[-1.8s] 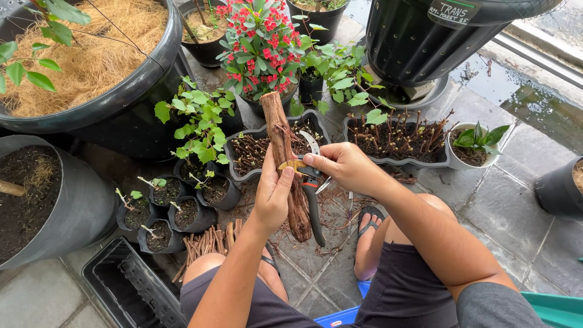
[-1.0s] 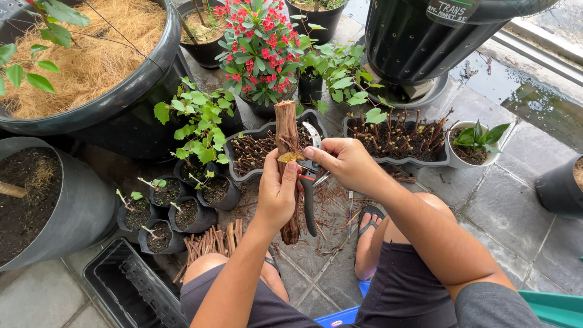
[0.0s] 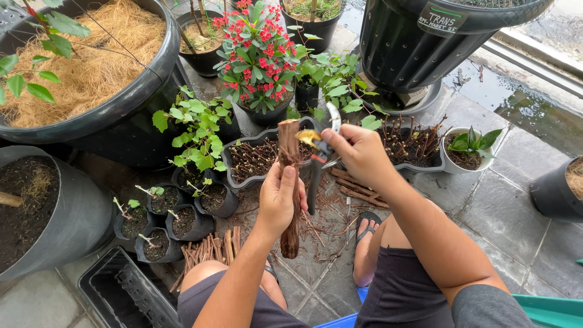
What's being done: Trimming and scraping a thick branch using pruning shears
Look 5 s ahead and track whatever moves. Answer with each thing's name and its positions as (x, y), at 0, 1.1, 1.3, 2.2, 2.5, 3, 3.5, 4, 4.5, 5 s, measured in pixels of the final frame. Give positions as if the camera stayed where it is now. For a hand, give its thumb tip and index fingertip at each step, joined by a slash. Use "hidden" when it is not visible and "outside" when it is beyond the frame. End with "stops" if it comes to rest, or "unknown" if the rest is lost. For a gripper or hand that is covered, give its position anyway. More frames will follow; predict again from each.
pruning shears: (319, 155) (309, 180) (310, 180) (307, 181) (308, 177) (313, 179) (307, 180) stops
left hand: (288, 167)/(299, 177) (293, 172)/(278, 144) (295, 173)/(283, 146) (283, 170)/(280, 145) (284, 169)/(282, 144) (277, 171)/(276, 144) (286, 173)/(270, 144) (289, 173)/(273, 145) (289, 172)/(274, 147) (292, 178)/(274, 150)
right hand: (325, 130)/(331, 152) (310, 156)/(325, 172) (310, 156)/(326, 172) (309, 155)/(325, 171) (309, 154)/(326, 171) (312, 154)/(329, 170) (307, 155)/(325, 172) stops

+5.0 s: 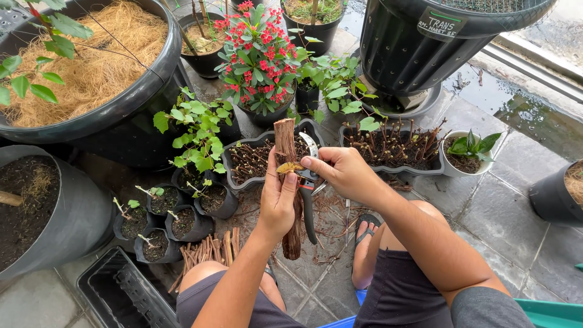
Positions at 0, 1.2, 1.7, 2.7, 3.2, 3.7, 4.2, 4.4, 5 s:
thick brown branch: (289, 188) (285, 190) (288, 194) (284, 192) (281, 193) (279, 194) (281, 195) (282, 197) (276, 199)
pruning shears: (306, 184) (308, 182) (311, 162) (306, 186) (305, 180) (302, 178) (302, 178) (303, 175) (314, 154)
left hand: (291, 180)/(274, 152) (290, 170)/(288, 154) (294, 176)/(291, 159) (287, 173)/(278, 148) (287, 167)/(286, 152) (286, 165)/(286, 155) (273, 163)/(289, 162) (275, 161)/(289, 175) (266, 166)/(272, 156)
right hand: (307, 160)/(322, 175) (308, 158)/(323, 175) (317, 139)/(328, 161) (306, 160)/(320, 178) (308, 158)/(322, 175) (306, 156)/(320, 174) (306, 154)/(320, 172) (308, 153)/(321, 171) (320, 127)/(316, 151)

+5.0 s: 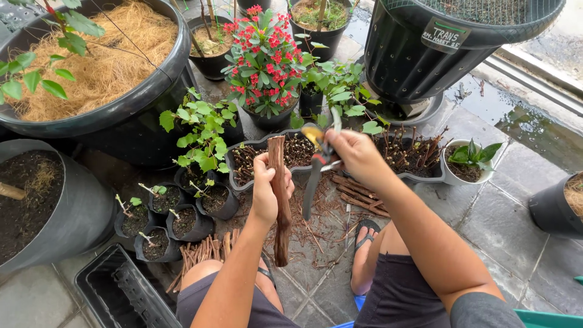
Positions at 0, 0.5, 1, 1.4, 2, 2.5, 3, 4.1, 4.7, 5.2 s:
thick brown branch: (281, 200) (285, 189) (281, 187) (279, 189) (286, 188) (285, 190) (279, 195) (283, 198) (281, 201) (290, 195)
pruning shears: (320, 156) (307, 185) (306, 179) (304, 176) (307, 185) (305, 179) (302, 177) (304, 183) (302, 177) (310, 169)
left hand: (272, 166)/(277, 157) (282, 170)/(276, 142) (287, 166)/(277, 146) (286, 162)/(282, 149) (284, 170)/(278, 145) (282, 166)/(284, 150) (282, 162)/(290, 171) (283, 166)/(291, 161) (286, 161)/(292, 183) (285, 167)/(286, 152)
right hand: (327, 129)/(322, 153) (305, 165)/(316, 178) (309, 162)/(319, 175) (306, 160)/(316, 171) (304, 166)/(318, 180) (306, 162)/(317, 175) (306, 161)/(317, 172) (305, 165)/(317, 177) (306, 161)/(316, 168) (312, 149)/(316, 166)

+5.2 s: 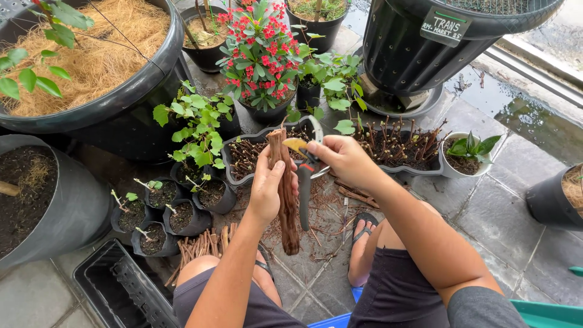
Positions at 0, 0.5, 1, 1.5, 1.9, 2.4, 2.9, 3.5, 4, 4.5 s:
pruning shears: (307, 164) (303, 182) (303, 176) (302, 171) (301, 183) (302, 175) (301, 172) (297, 168) (304, 157) (299, 179)
left hand: (281, 162)/(282, 147) (284, 167)/(286, 147) (286, 161)/(293, 158) (289, 156)/(294, 180) (281, 167)/(286, 153) (284, 160)/(292, 165) (288, 156)/(290, 174) (288, 152)/(290, 178) (268, 159)/(278, 158) (279, 170)/(278, 141)
right hand: (308, 143)/(313, 161) (301, 164)/(316, 176) (304, 158)/(318, 169) (303, 154)/(315, 164) (298, 164)/(313, 177) (303, 158)/(315, 168) (303, 156)/(313, 165) (302, 152)/(312, 160) (310, 139)/(320, 152) (299, 162)/(312, 173)

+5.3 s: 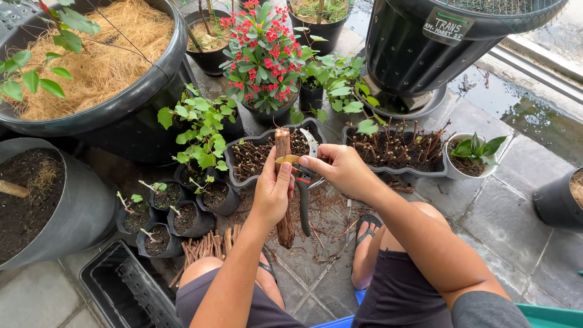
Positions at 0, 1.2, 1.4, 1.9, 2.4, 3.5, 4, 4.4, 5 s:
left hand: (286, 166)/(279, 146) (282, 166)/(277, 148) (280, 164)/(280, 148) (281, 161)/(287, 152) (280, 160)/(291, 158) (275, 168)/(286, 157) (278, 162)/(289, 167) (285, 158)/(294, 186) (275, 171)/(287, 154)
right hand: (303, 161)/(316, 171) (300, 162)/(314, 172) (301, 159)/(312, 169) (302, 159)/(312, 164) (302, 160)/(311, 161) (300, 166)/(314, 176) (301, 159)/(312, 170) (306, 149)/(313, 164) (301, 169)/(315, 182)

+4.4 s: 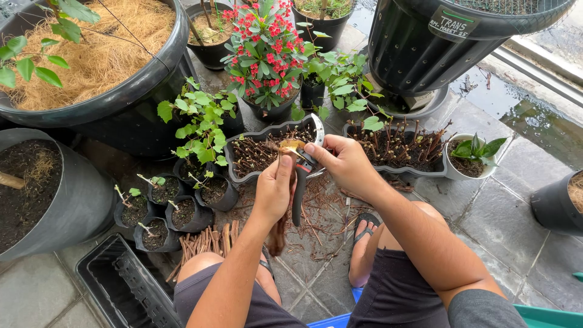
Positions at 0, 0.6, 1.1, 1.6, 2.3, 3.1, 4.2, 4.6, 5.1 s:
pruning shears: (304, 166) (303, 184) (302, 174) (315, 148) (304, 182) (302, 174) (305, 177) (301, 171) (302, 172)
left hand: (287, 155)/(296, 183) (277, 167)/(290, 151) (282, 156)/(294, 172) (283, 160)/(299, 146) (286, 171)/(276, 144) (285, 158)/(292, 158) (287, 163)/(280, 141) (281, 157)/(286, 155) (281, 166)/(281, 151)
right hand: (309, 146)/(315, 161) (303, 166)/(316, 179) (304, 155)/(315, 171) (323, 129)/(328, 151) (303, 163)/(317, 177) (305, 157)/(316, 167) (304, 159)/(320, 173) (304, 155)/(315, 165) (304, 152)/(315, 167)

